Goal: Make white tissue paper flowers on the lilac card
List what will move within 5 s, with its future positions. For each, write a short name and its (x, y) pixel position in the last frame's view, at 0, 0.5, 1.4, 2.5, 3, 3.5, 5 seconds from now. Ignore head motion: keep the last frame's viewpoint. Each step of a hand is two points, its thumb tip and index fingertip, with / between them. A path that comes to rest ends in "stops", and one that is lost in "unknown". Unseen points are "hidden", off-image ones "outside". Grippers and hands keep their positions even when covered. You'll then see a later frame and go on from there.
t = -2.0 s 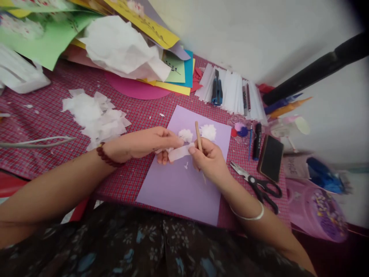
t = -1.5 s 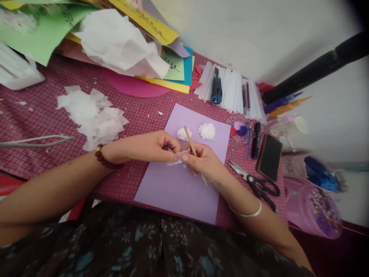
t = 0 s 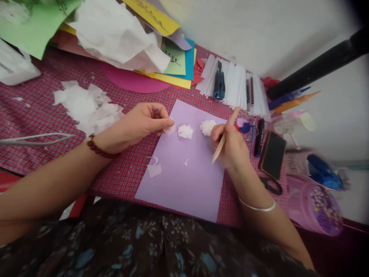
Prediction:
wooden stick: (225, 135) (209, 138) (212, 135) (213, 138) (200, 142) (220, 131) (220, 132)
small white tissue piece: (170, 129) (169, 127) (171, 132) (183, 128) hidden hidden hidden
small white tissue piece: (155, 170) (155, 170) (155, 170) (155, 170) (155, 170) (155, 170) (186, 131)
left hand: (176, 124)/(165, 126) (174, 124)/(169, 124) (175, 132)/(172, 132) (182, 128)/(181, 127) (184, 122)/(180, 125) (182, 120)/(179, 122) (182, 132)/(181, 132)
right hand: (231, 118)/(216, 139) (200, 134)/(196, 136) (204, 132)/(198, 132) (204, 135)/(196, 134) (194, 141)/(186, 140) (217, 124)/(208, 129) (211, 127)/(204, 131)

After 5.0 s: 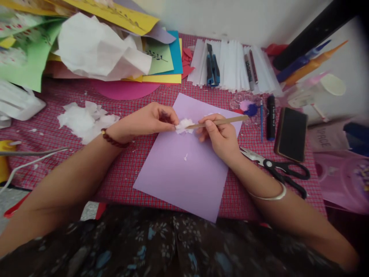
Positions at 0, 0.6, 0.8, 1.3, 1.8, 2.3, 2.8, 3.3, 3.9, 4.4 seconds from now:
wooden stick: (218, 122) (225, 126) (226, 123) (220, 128) (207, 138) (225, 137) (254, 148) (249, 164) (219, 141) (216, 144)
lilac card: (187, 155) (187, 155) (187, 155) (187, 155) (187, 155) (187, 155) (193, 164) (202, 172) stops
left hand: (177, 130)/(177, 130) (179, 129)/(181, 129) (179, 131)/(178, 133) (179, 128)/(182, 128) (177, 120)/(180, 117) (175, 121)/(178, 118) (167, 167)/(174, 161) (195, 161)/(190, 165) (132, 173)/(137, 174) (101, 142)/(99, 137)
right hand: (206, 119)/(201, 124) (217, 121)/(207, 126) (218, 119)/(208, 124) (209, 125)/(200, 129) (195, 136)/(188, 136) (207, 135)/(198, 136) (245, 143)/(233, 145) (240, 170)/(224, 166) (214, 137)/(209, 139) (209, 142)/(203, 143)

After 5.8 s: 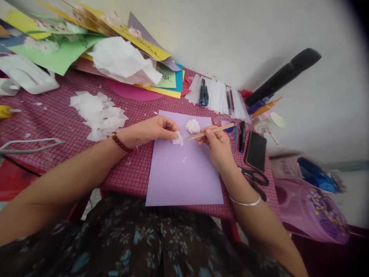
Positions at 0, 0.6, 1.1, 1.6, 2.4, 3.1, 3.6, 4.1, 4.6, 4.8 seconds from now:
wooden stick: (210, 132) (214, 134) (202, 133) (203, 131) (199, 132) (201, 136) (196, 138) (186, 148) (203, 136) (203, 136)
small white tissue piece: (178, 139) (160, 134) (167, 140) (172, 136) (170, 135) (174, 138) (174, 135) hidden hidden hidden
left hand: (178, 138)/(177, 139) (165, 133)/(160, 134) (168, 136)/(165, 137) (171, 135)/(168, 132) (170, 133)/(167, 132) (173, 134)/(172, 135) (174, 130)/(173, 131) (166, 123)/(166, 125) (122, 133)/(121, 134) (122, 130)/(120, 135)
right hand: (206, 128)/(202, 132) (210, 129)/(206, 132) (197, 129)/(193, 132) (199, 127)/(193, 129) (193, 128)/(188, 131) (196, 133)/(190, 134) (190, 137)/(184, 137) (185, 148)/(176, 146) (200, 132)/(193, 134) (199, 133)/(191, 135)

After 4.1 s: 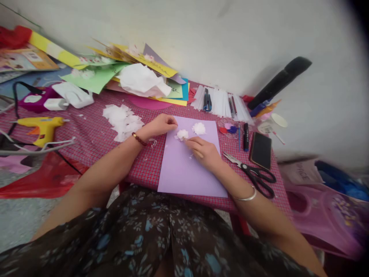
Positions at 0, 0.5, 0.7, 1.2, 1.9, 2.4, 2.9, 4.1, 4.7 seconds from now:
wooden stick: (193, 146) (208, 135) (207, 135) (207, 135) (203, 137) (205, 135) (206, 135) (190, 149) (206, 137)
small white tissue piece: hidden hidden hidden (170, 123) (177, 126) (181, 136) (183, 139) hidden hidden
left hand: (175, 126)/(175, 128) (141, 135)/(139, 136) (140, 133)/(138, 137) (171, 127)/(167, 123) (176, 129)/(175, 124) (180, 137)/(181, 137) (182, 136)/(182, 136) (175, 123)/(180, 125) (131, 117)/(132, 119)
right hand: (192, 147)/(185, 145) (205, 132)/(199, 135) (204, 133)/(197, 135) (202, 133)/(199, 134) (197, 135)/(193, 135) (199, 133)/(195, 134) (201, 132)/(197, 135) (188, 148)/(182, 149) (199, 135)/(196, 137)

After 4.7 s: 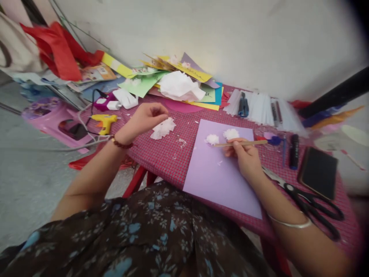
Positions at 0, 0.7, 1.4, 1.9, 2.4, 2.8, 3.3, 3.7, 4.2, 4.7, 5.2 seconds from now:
wooden stick: (240, 144) (240, 144) (238, 147) (231, 144) (234, 142) (236, 144) (231, 144) (218, 154) (239, 145) stops
small white tissue piece: hidden hidden (207, 120) (205, 130) (207, 139) (211, 139) hidden hidden hidden hidden hidden
left hand: (168, 118)/(168, 120) (161, 129)/(159, 133) (207, 122)/(203, 119) (205, 131)/(204, 129) (206, 139)/(207, 139) (208, 138)/(208, 137) (208, 137)/(209, 139) (208, 132)/(209, 135) (206, 134)/(209, 135) (159, 120)/(158, 123) (176, 114)/(171, 116)
right hand: (233, 141)/(228, 143) (231, 142)/(226, 144) (228, 143)/(224, 145) (225, 143)/(219, 141) (227, 140)/(223, 139) (231, 140)/(226, 140) (224, 143)/(219, 142) (216, 152)/(209, 151) (232, 140)/(227, 142) stops

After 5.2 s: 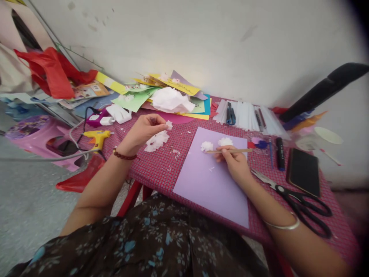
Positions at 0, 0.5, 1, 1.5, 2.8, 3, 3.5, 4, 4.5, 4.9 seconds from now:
wooden stick: (229, 151) (224, 158) (224, 153) (228, 154) (211, 162) (221, 160) (230, 153) stops
small white tissue piece: (169, 125) (201, 131) (199, 147) (203, 147) hidden hidden hidden hidden hidden hidden
small white tissue piece: hidden hidden hidden hidden hidden hidden hidden hidden (152, 127) (205, 135)
left hand: (168, 127)/(164, 129) (201, 134)/(199, 131) (198, 148)/(199, 148) (197, 147)/(200, 146) (200, 140)/(200, 144) (200, 141)/(201, 144) (179, 152)/(181, 154) (145, 142)/(145, 140) (155, 129)/(149, 129) (204, 136)/(202, 135)
right hand: (221, 148)/(217, 150) (215, 156)/(208, 154) (218, 151)/(213, 149) (223, 151)/(217, 149) (208, 162)/(203, 160) (216, 156)/(210, 155) (224, 151)/(220, 152) stops

